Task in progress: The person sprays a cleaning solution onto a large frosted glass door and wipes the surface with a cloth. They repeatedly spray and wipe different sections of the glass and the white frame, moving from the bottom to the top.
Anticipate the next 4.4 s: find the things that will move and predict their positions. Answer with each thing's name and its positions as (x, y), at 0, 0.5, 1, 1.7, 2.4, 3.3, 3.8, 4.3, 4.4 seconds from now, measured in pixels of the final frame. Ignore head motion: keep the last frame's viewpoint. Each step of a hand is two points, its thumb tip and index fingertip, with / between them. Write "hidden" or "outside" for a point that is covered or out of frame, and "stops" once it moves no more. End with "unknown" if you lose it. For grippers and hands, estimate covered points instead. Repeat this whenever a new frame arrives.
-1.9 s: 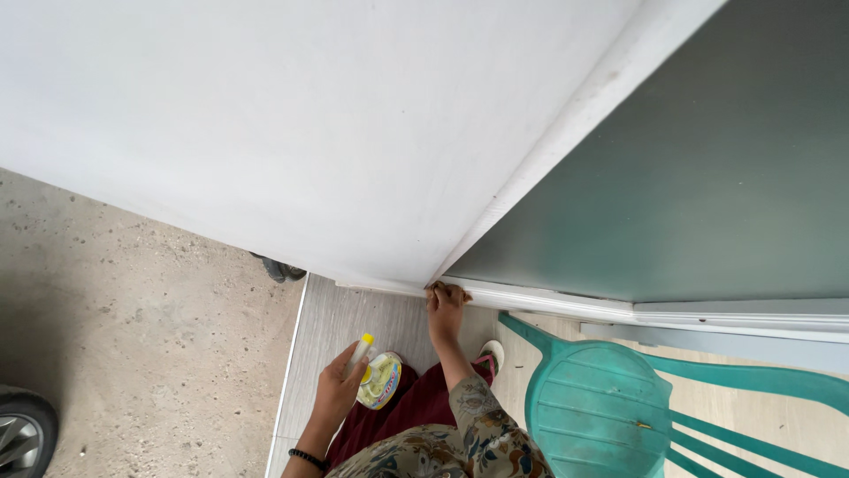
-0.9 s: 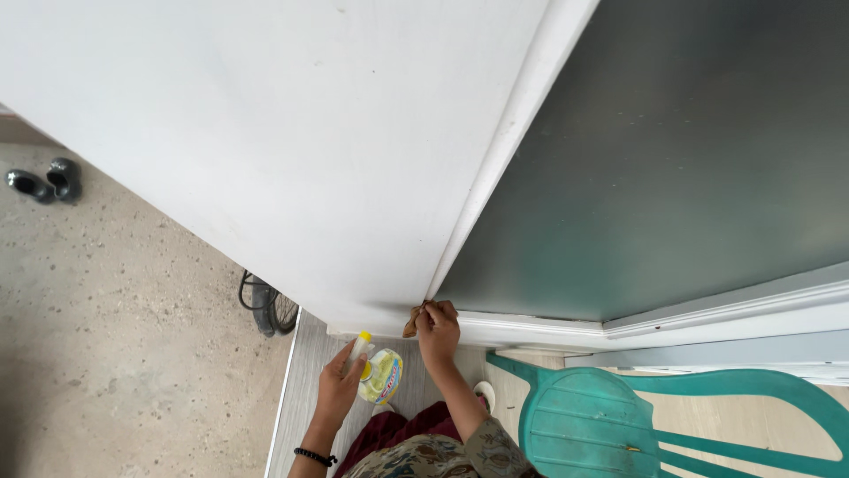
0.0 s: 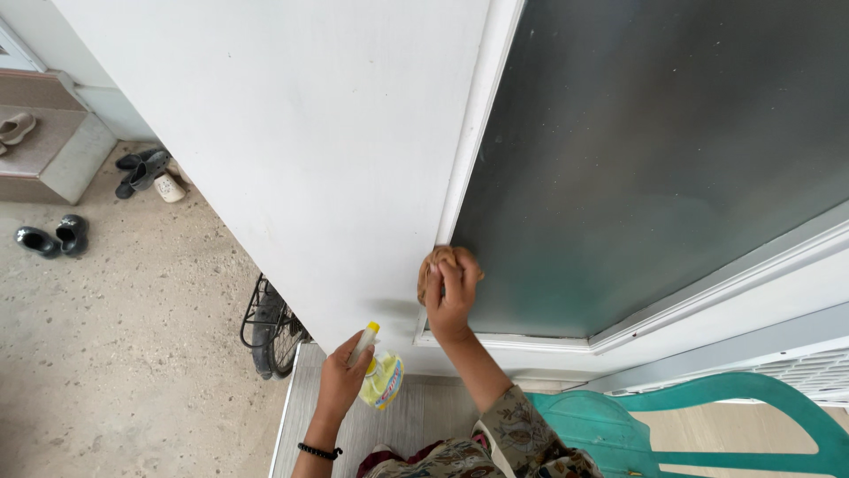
yellow Cling spray bottle: (378, 372) (377, 355) (371, 359) (370, 354) (368, 345) (369, 349) (374, 353) (364, 367) (365, 366)
brown cloth: (440, 267) (442, 215) (455, 184) (480, 137) (457, 112) (426, 181) (456, 156) (434, 205) (421, 183)
left hand: (370, 348)/(364, 333) (370, 327)/(363, 310) (365, 315)/(353, 289) (369, 308)/(362, 289) (368, 295)/(361, 275) (364, 298)/(357, 279) (362, 310)/(352, 291) (353, 321)/(343, 304) (353, 321)/(342, 304)
right hand: (437, 265)/(437, 261) (445, 207)/(443, 207) (464, 160)/(460, 171) (475, 126)/(465, 126) (461, 92)/(465, 76) (428, 165)/(423, 161) (418, 169)/(417, 129) (400, 222)/(416, 188) (396, 201)/(417, 162)

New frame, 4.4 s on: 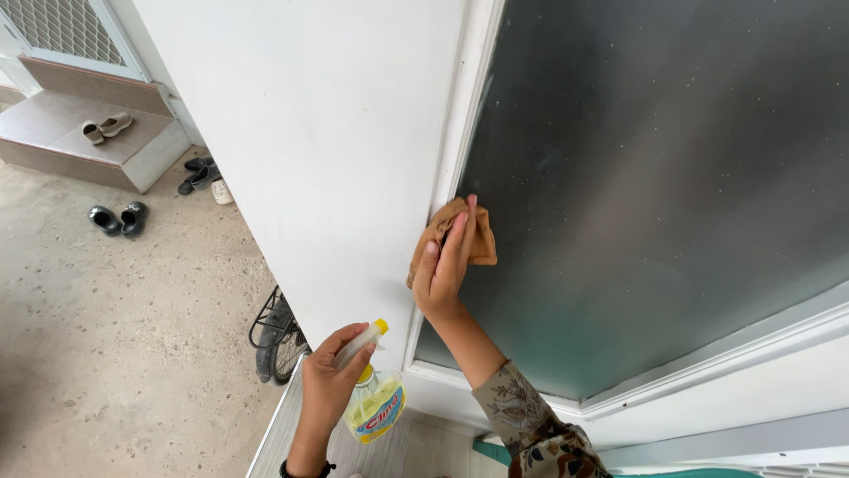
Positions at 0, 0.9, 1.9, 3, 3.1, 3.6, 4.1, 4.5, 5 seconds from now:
yellow Cling spray bottle: (371, 393) (377, 402) (485, 448) (433, 432) (427, 428) (408, 411) (394, 405) (386, 407) (382, 402)
brown cloth: (459, 235) (543, 261) (499, 363) (547, 312) (633, 299) (496, 300) (487, 297) (534, 229) (478, 281)
left hand: (370, 346)/(365, 329) (380, 356)/(374, 338) (501, 409)/(502, 386) (436, 387)/(434, 371) (426, 382)/(426, 364) (404, 372)/(402, 354) (393, 363)/(390, 346) stops
right hand: (434, 246)/(460, 216) (539, 259)/(569, 235) (514, 374)/(489, 362) (549, 311)/(552, 291) (613, 304)/(654, 295) (481, 315)/(469, 295) (467, 306)/(461, 287) (520, 246)/(521, 220) (467, 287)/(458, 266)

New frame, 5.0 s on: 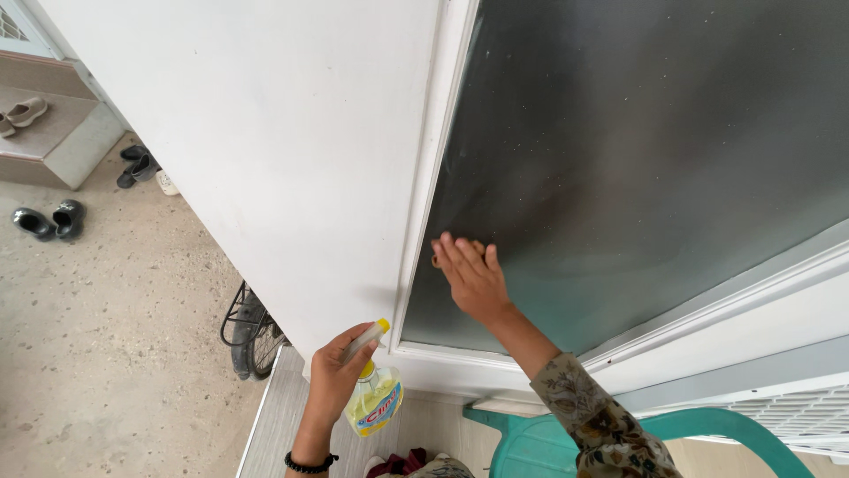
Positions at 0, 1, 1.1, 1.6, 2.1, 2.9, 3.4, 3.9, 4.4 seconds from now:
yellow Cling spray bottle: (371, 388) (399, 389) (402, 389) (430, 373) (449, 378) (472, 378) (452, 397) (412, 406) (378, 399)
brown cloth: (459, 252) (518, 229) (509, 237) (505, 201) (708, 188) (632, 263) (520, 278) (481, 279) (469, 239)
left hand: (375, 342)/(373, 326) (402, 340)/(400, 324) (405, 341)/(403, 326) (434, 325)/(432, 309) (459, 329)/(459, 314) (474, 329)/(470, 312) (448, 349)/(442, 331) (407, 359)/(402, 344) (374, 355)/(369, 340)
right hand: (448, 260)/(436, 239) (507, 236)/(511, 210) (503, 239)/(499, 216) (494, 213)/(498, 183) (672, 208)/(735, 185) (618, 272)/(643, 250) (502, 295)/(495, 277) (473, 295)/(460, 277) (465, 248)/(456, 227)

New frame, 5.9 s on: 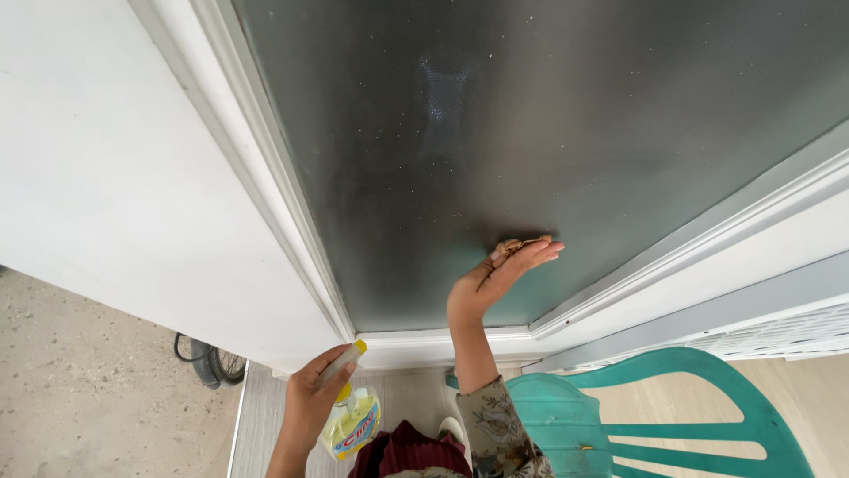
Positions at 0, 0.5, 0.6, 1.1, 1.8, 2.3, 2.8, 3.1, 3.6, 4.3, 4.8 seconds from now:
yellow Cling spray bottle: (349, 410) (352, 407) (354, 402) (356, 399) (380, 400) (388, 395) (385, 368) (391, 364) (385, 351) (338, 334) (308, 335)
brown cloth: (517, 247) (518, 298) (549, 281) (530, 297) (604, 236) (659, 216) (776, 160) (609, 141) (534, 148) outside outside
left hand: (351, 366)/(350, 351) (352, 363)/(351, 346) (354, 358)/(353, 341) (362, 354)/(363, 337) (387, 353)/(388, 332) (405, 343)/(408, 317) (389, 311)/(392, 285) (389, 303)/(389, 276) (371, 290)/(366, 264) (312, 228)/(306, 195) (289, 230)/(286, 200)
right hand: (497, 268)/(544, 248) (526, 296)/(546, 287) (544, 283)/(581, 285) (517, 300)/(554, 297) (579, 244)/(640, 249) (632, 218)/(692, 222) (723, 171)/(815, 147) (595, 158)/(625, 110) (542, 174)/(512, 138) outside (445, 50)/outside

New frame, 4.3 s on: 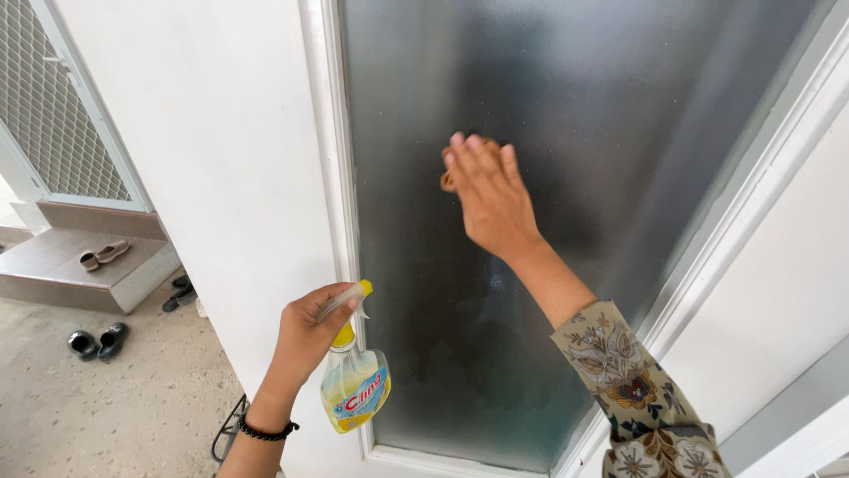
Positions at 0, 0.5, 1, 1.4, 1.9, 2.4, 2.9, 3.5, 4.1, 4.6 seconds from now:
yellow Cling spray bottle: (352, 372) (334, 371) (326, 370) (349, 353) (348, 365) (398, 392) (433, 387) (447, 386) (402, 365) (336, 351)
brown cloth: (466, 162) (428, 209) (406, 240) (517, 108) (681, 208) (640, 218) (680, 236) (662, 347) (571, 161) (457, 164)
left hand: (354, 302)/(355, 288) (342, 303)/(344, 291) (340, 299)/(340, 288) (362, 281)/(364, 269) (364, 293)/(368, 283) (416, 321)/(418, 310) (462, 327)/(463, 314) (475, 334)/(476, 320) (412, 300)/(417, 289) (345, 278)/(352, 265)
right hand: (470, 187)/(451, 153) (437, 230)/(411, 204) (406, 261)/(386, 236) (506, 137)/(516, 92) (660, 209)/(703, 187) (630, 232)/(664, 207) (664, 245)/(714, 233) (661, 338)/(668, 352) (563, 181)/(590, 142) (460, 194)/(448, 158)

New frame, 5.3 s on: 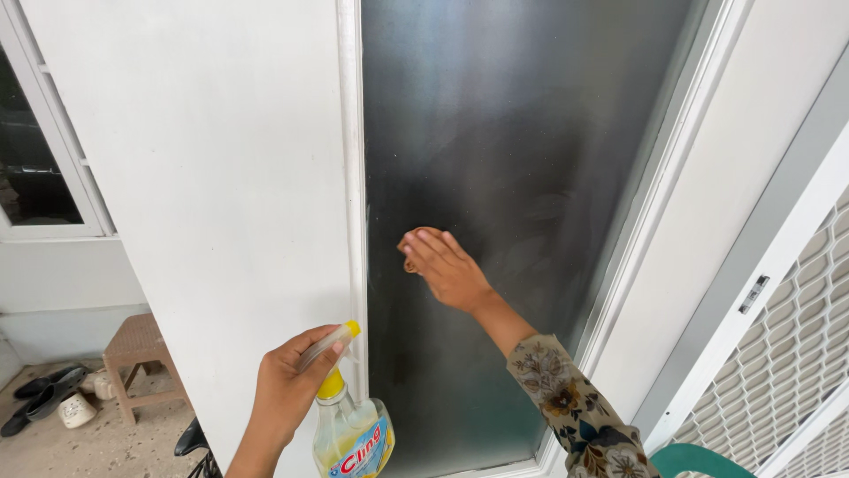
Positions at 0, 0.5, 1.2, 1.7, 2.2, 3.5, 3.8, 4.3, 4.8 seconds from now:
yellow Cling spray bottle: (348, 420) (382, 436) (460, 410) (460, 409) (462, 406) (572, 338) (637, 299) (642, 260) (611, 298)
brown cloth: (418, 248) (573, 217) (529, 253) (668, 242) (599, 275) (675, 256) (697, 214) (662, 240) (609, 322)
left hand: (338, 344)/(340, 333) (384, 357)/(384, 343) (471, 339)/(473, 327) (474, 340)/(477, 328) (468, 341)/(469, 324) (564, 278)/(555, 266) (646, 245)/(638, 232) (638, 233)/(630, 219) (594, 277)/(579, 262)
right hand: (425, 267)/(408, 243) (562, 231)/(585, 204) (523, 275)/(530, 241) (650, 243)/(688, 222) (592, 289)/(619, 264) (673, 270)/(680, 247) (698, 226)/(698, 206) (668, 248)/(667, 246) (614, 328)/(617, 330)

